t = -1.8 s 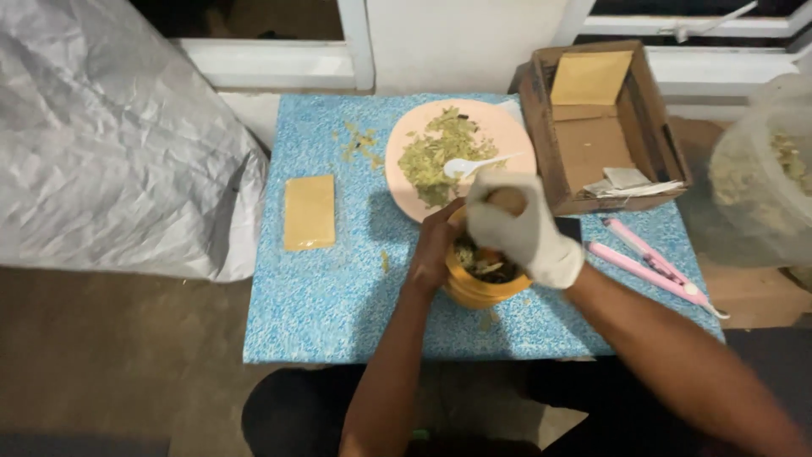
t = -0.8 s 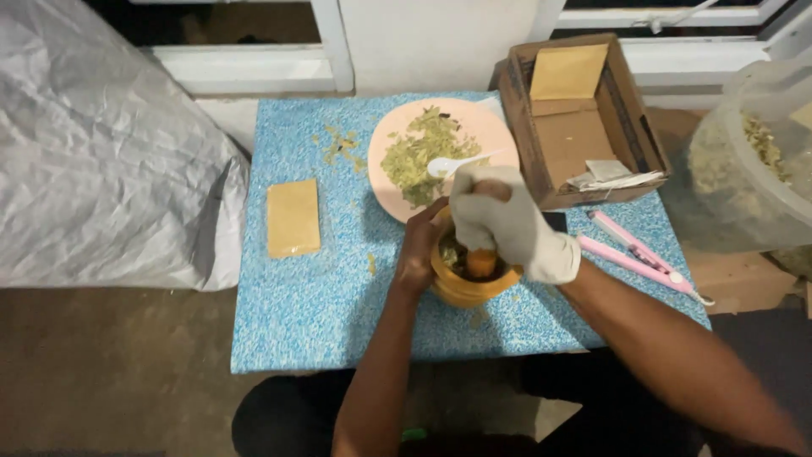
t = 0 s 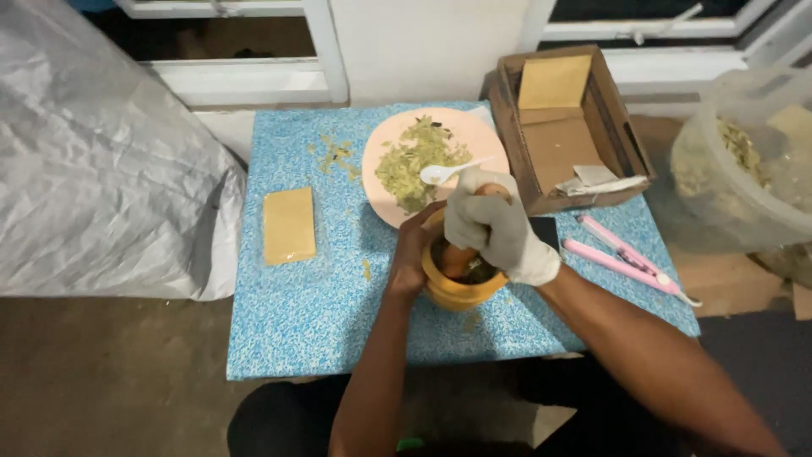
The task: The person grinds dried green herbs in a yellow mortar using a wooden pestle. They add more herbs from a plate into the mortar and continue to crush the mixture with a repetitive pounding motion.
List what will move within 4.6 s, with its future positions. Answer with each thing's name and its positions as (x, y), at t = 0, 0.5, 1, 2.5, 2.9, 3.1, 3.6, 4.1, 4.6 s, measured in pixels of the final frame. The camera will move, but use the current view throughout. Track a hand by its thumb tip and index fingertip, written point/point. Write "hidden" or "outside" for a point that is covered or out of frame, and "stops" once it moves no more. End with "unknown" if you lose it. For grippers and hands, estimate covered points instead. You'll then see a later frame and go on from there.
wooden pestle: (473, 231) (472, 227) (472, 225) (455, 236) (484, 222) (466, 225) (472, 230) (470, 214) (494, 224)
left hand: (445, 220)/(457, 195) (443, 215)/(453, 190) (442, 219)/(450, 195) (436, 225)/(449, 199) (433, 217)/(451, 204) (427, 197)/(446, 202) (432, 200)/(450, 203) (450, 211)/(468, 200) (435, 220)/(464, 199)
right hand: (463, 200)/(473, 214) (436, 215)/(439, 213) (444, 209)/(451, 207) (408, 238)/(415, 221) (456, 200)/(465, 194) (443, 200)/(455, 201) (431, 211)/(439, 212) (461, 195)/(472, 195) (471, 202)/(480, 214)

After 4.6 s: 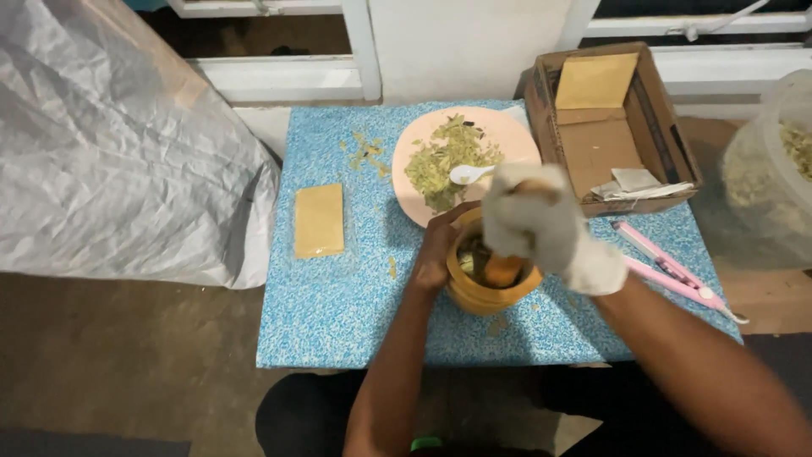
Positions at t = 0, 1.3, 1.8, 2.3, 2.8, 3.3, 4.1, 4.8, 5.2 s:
wooden pestle: (518, 235) (506, 231) (504, 233) (489, 230) (512, 230) (512, 222) (486, 227) (494, 230) (486, 239)
left hand: (458, 227)/(487, 206) (459, 234)/(481, 204) (464, 224)/(478, 204) (465, 218)/(479, 217) (455, 227)/(488, 202) (462, 221)/(486, 192) (469, 219)/(489, 202) (480, 225)/(491, 203) (467, 211)/(486, 199)
right hand: (495, 212)/(504, 224) (483, 210)/(490, 210) (476, 209)/(483, 211) (442, 232)/(447, 225) (486, 208)/(488, 223) (489, 209)/(494, 224) (470, 220)/(477, 227) (488, 200)/(504, 223) (464, 218)/(480, 234)

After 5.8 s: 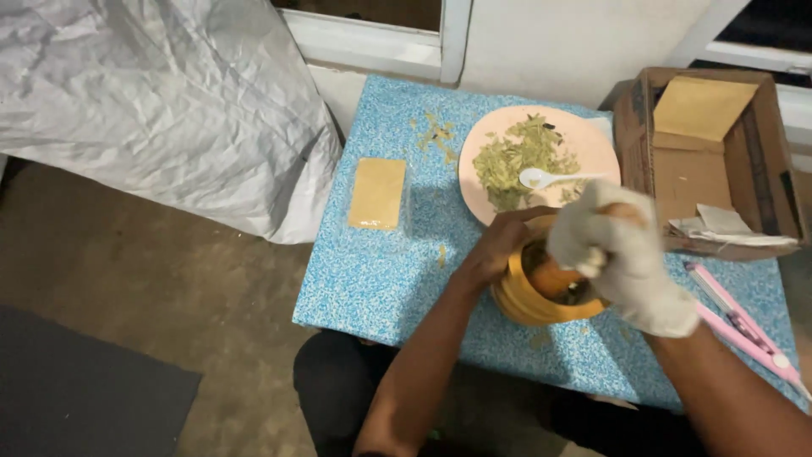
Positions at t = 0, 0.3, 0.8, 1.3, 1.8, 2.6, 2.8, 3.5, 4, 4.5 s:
wooden pestle: (586, 249) (574, 253) (598, 241) (575, 236) (585, 243) (620, 236) (580, 244) (591, 243) (573, 242) (586, 242)
left hand: (534, 231)/(568, 205) (532, 223)/(568, 203) (524, 242)/(575, 200) (545, 225)/(574, 215) (527, 226)/(564, 219) (528, 233)/(574, 205) (533, 229)/(570, 212) (538, 237)/(577, 223) (534, 233)/(555, 236) (536, 221)/(572, 211)
right hand: (579, 226)/(599, 237) (539, 243)/(551, 254) (585, 217)/(601, 234) (558, 213)/(569, 234) (548, 222)/(556, 226) (601, 215)/(614, 220) (536, 225)/(545, 222) (576, 218)/(586, 224) (530, 213)/(537, 222) (573, 222)/(587, 238)

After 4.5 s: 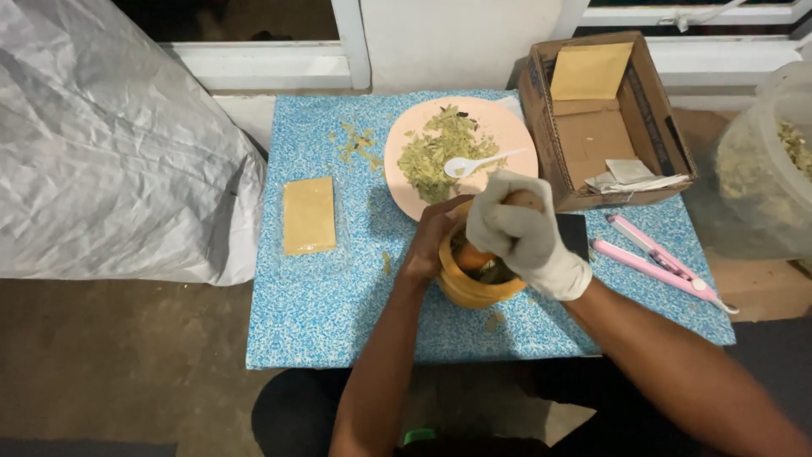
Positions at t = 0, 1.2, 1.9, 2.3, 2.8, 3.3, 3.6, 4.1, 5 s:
wooden pestle: (497, 230) (522, 225) (494, 227) (508, 232) (519, 219) (530, 215) (527, 218) (524, 224) (495, 239)
pink plate of dried herbs: (461, 160) (461, 160) (461, 160) (461, 160) (459, 161) (448, 163) (421, 156) stops
left hand: (459, 216)/(491, 199) (462, 216)/(494, 192) (468, 215)/(495, 206) (463, 219)/(492, 197) (401, 196)/(387, 178) (387, 187)/(359, 161) (361, 176)/(343, 152) (378, 165)/(353, 145) (451, 232)/(468, 192)
right hand: (482, 213)/(498, 225) (496, 204)/(519, 214) (479, 204)/(485, 200) (474, 222)/(479, 227) (497, 193)/(502, 177) (498, 200)/(498, 188) (491, 198)/(486, 185) (493, 197)/(505, 197) (468, 221)/(488, 241)

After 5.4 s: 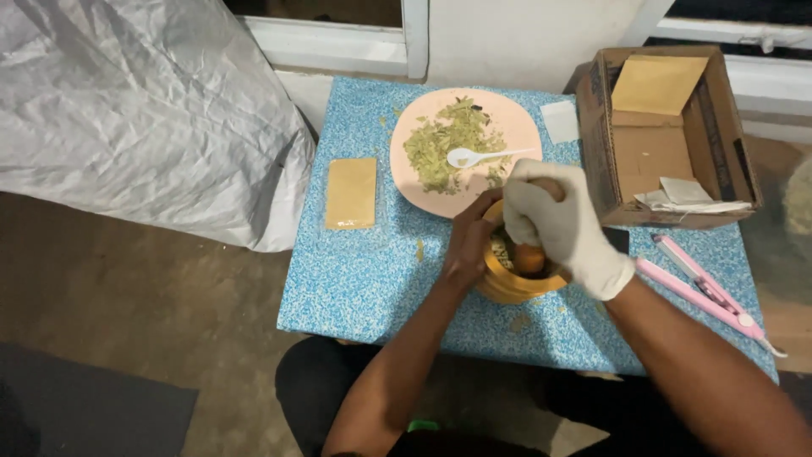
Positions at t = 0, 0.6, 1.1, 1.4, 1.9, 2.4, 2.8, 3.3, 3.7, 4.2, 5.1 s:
wooden pestle: (537, 226) (543, 231) (542, 239) (538, 232) (562, 228) (532, 232) (553, 224) (525, 230) (538, 230) (553, 237) (563, 236)
right hand: (505, 198)/(517, 220) (539, 205)/(544, 236) (528, 205)/(536, 232) (523, 218)/(527, 240) (559, 190)/(572, 221) (490, 208)/(498, 215) (540, 203)/(552, 233) (497, 213)/(497, 235) (509, 205)/(524, 237) (546, 206)/(563, 238) (564, 195)/(578, 237)

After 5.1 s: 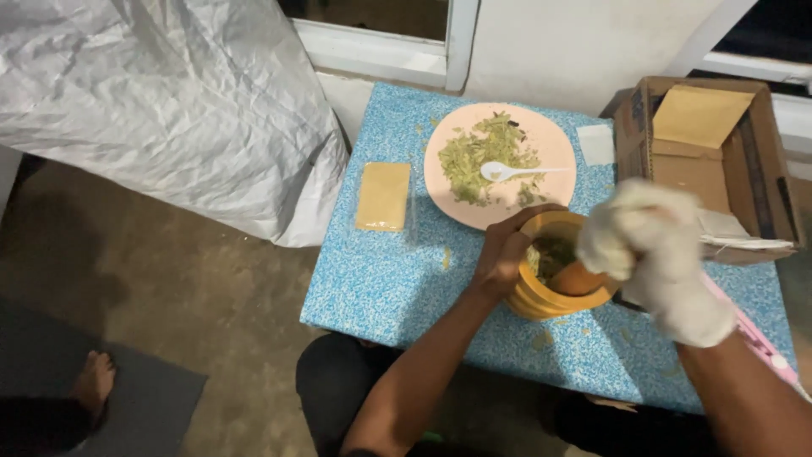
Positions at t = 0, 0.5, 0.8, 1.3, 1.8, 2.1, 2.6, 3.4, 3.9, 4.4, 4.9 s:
wooden pestle: (609, 254) (589, 242) (591, 253) (591, 253) (615, 245) (622, 235) (623, 235) (648, 235) (618, 230) (608, 236) (589, 235)
yellow mortar: (563, 265) (557, 268) (559, 266) (557, 272) (548, 269) (553, 276) (560, 270) (585, 256) (585, 260) (584, 262) (559, 267)
left hand: (533, 231)/(561, 211) (532, 233)/(567, 204) (526, 234)/(564, 202) (534, 231)/(563, 209) (544, 242)/(552, 208) (531, 240)/(551, 208) (534, 230)/(556, 207) (565, 225)/(595, 205) (563, 218)/(598, 203) (560, 215)/(600, 203) (533, 218)/(566, 207)
right hand: (615, 213)/(623, 256) (575, 217)/(584, 251) (614, 206)/(609, 237) (558, 232)/(557, 247) (592, 215)/(587, 240) (597, 209)/(589, 227) (601, 216)/(597, 238) (605, 222)/(607, 233) (587, 228)/(588, 239) (573, 222)/(572, 236) (548, 220)/(549, 227)

